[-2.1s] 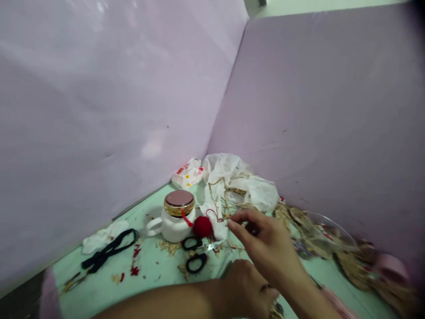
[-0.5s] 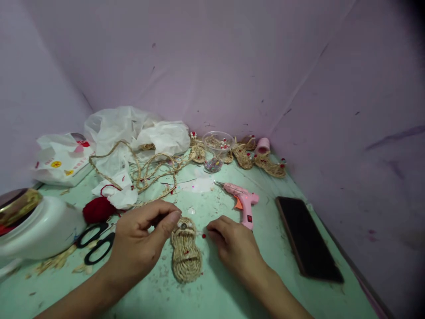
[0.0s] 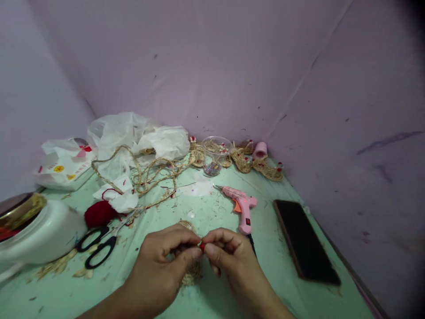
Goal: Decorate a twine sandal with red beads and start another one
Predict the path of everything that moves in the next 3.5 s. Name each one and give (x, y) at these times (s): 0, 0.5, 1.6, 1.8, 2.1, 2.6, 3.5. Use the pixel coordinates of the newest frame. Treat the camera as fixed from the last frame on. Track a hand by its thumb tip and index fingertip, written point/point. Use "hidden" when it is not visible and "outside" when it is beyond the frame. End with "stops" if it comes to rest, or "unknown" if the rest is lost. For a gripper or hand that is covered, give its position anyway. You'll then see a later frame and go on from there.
pink hot glue gun: (242, 204) (242, 204) (241, 220) (241, 232) (236, 234) (217, 243) (229, 226)
small red bead: (203, 246) (199, 245) (174, 214) (174, 216) (172, 225) stops
left hand: (199, 249)/(205, 254) (202, 245)/(199, 253) (175, 212)/(173, 218) (175, 217)/(173, 220) (166, 208)/(170, 205) (209, 223)/(205, 235) (161, 184)/(161, 193)
right hand: (201, 247)/(203, 245) (200, 250)/(198, 245) (234, 242)/(231, 232) (239, 252)/(229, 250) (246, 237)/(230, 237) (227, 251)/(232, 286) (241, 243)/(229, 243)

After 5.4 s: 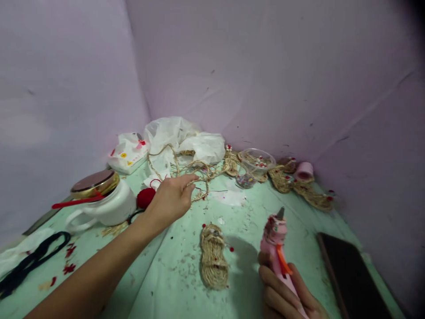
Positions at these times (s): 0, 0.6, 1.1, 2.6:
pink hot glue gun: (276, 248) (268, 256) (251, 260) (254, 268)
left hand: (194, 186)/(201, 181) (268, 241)/(250, 232) (240, 234)/(246, 246) (239, 247)/(235, 255)
right hand: (286, 262)/(270, 258) (272, 266)/(265, 276) (262, 271)/(252, 288) (269, 285)/(264, 305)

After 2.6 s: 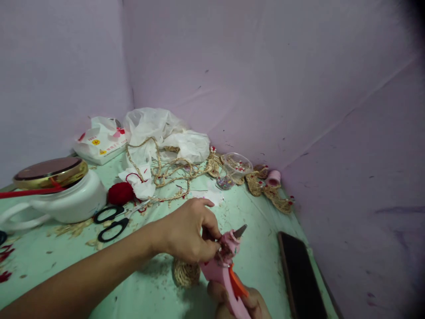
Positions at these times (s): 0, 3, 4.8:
pink hot glue gun: (224, 266) hidden (242, 209)
black cord bundle: (3, 237) (148, 231) (199, 208)
left hand: (214, 246)/(209, 254) (131, 221)/(144, 230) (190, 200)/(195, 206)

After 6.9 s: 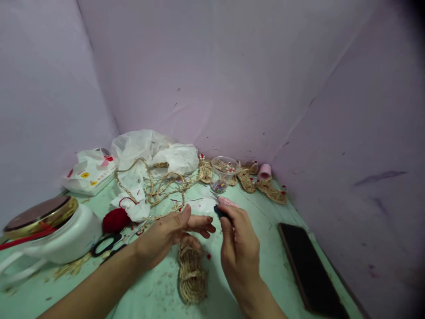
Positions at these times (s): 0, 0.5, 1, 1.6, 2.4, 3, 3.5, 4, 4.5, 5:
pink hot glue gun: (226, 203) (226, 203) (226, 203) (226, 203) (226, 203) (228, 221) (224, 229) (232, 230) stops
black cord bundle: (219, 213) (218, 227) (209, 219) (199, 225) (173, 220) (178, 204) (207, 208) (234, 214) (221, 231) (227, 223)
left hand: (192, 206)/(216, 224) (187, 207)/(222, 228) (182, 200)/(205, 201) (206, 219)/(210, 222) (187, 206)/(183, 208) (183, 202)/(182, 204) (208, 205)/(212, 206) (231, 215)/(235, 223) (221, 223)/(221, 228) (220, 222)/(225, 229)
right hand: (222, 220)/(214, 209) (228, 212)/(220, 220) (199, 232)/(191, 227) (205, 218)/(203, 212) (236, 210)/(242, 224) (237, 231)/(225, 233) (223, 238)/(223, 254) (227, 237)/(234, 255) (229, 237)/(234, 253) (227, 239)/(234, 256)

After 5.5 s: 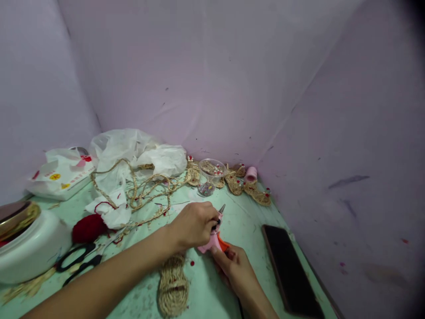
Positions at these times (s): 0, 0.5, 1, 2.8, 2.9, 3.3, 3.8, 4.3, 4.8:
pink hot glue gun: (212, 237) (212, 236) (215, 234) (219, 228) (217, 232) (213, 239) (204, 238) (216, 231) (223, 225)
black cord bundle: (215, 224) (205, 236) (207, 230) (110, 240) stops
left hand: (211, 221)/(215, 227) (202, 233)/(203, 237) (205, 232)/(210, 234) unknown
right hand: (210, 244)/(216, 260) (211, 244)/(218, 260) (212, 241)/(218, 258) (227, 246)/(222, 238) (224, 248)/(218, 239) (220, 249)/(214, 239) (212, 257)/(205, 250) (221, 244)/(216, 237) (226, 238)/(229, 231)

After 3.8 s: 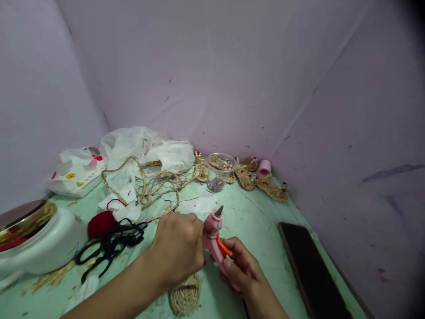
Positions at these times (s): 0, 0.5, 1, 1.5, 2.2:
pink hot glue gun: (214, 237) (227, 230) (237, 223) (237, 222) (248, 217)
left hand: (194, 233)/(198, 238) (194, 225)/(190, 237) (111, 225)/(117, 235) (106, 236)/(118, 227) (174, 251)/(180, 241)
right hand: (224, 257)/(216, 249) (233, 244)/(228, 235) (238, 236)/(241, 228) (242, 236)/(242, 225) (246, 237)/(257, 226)

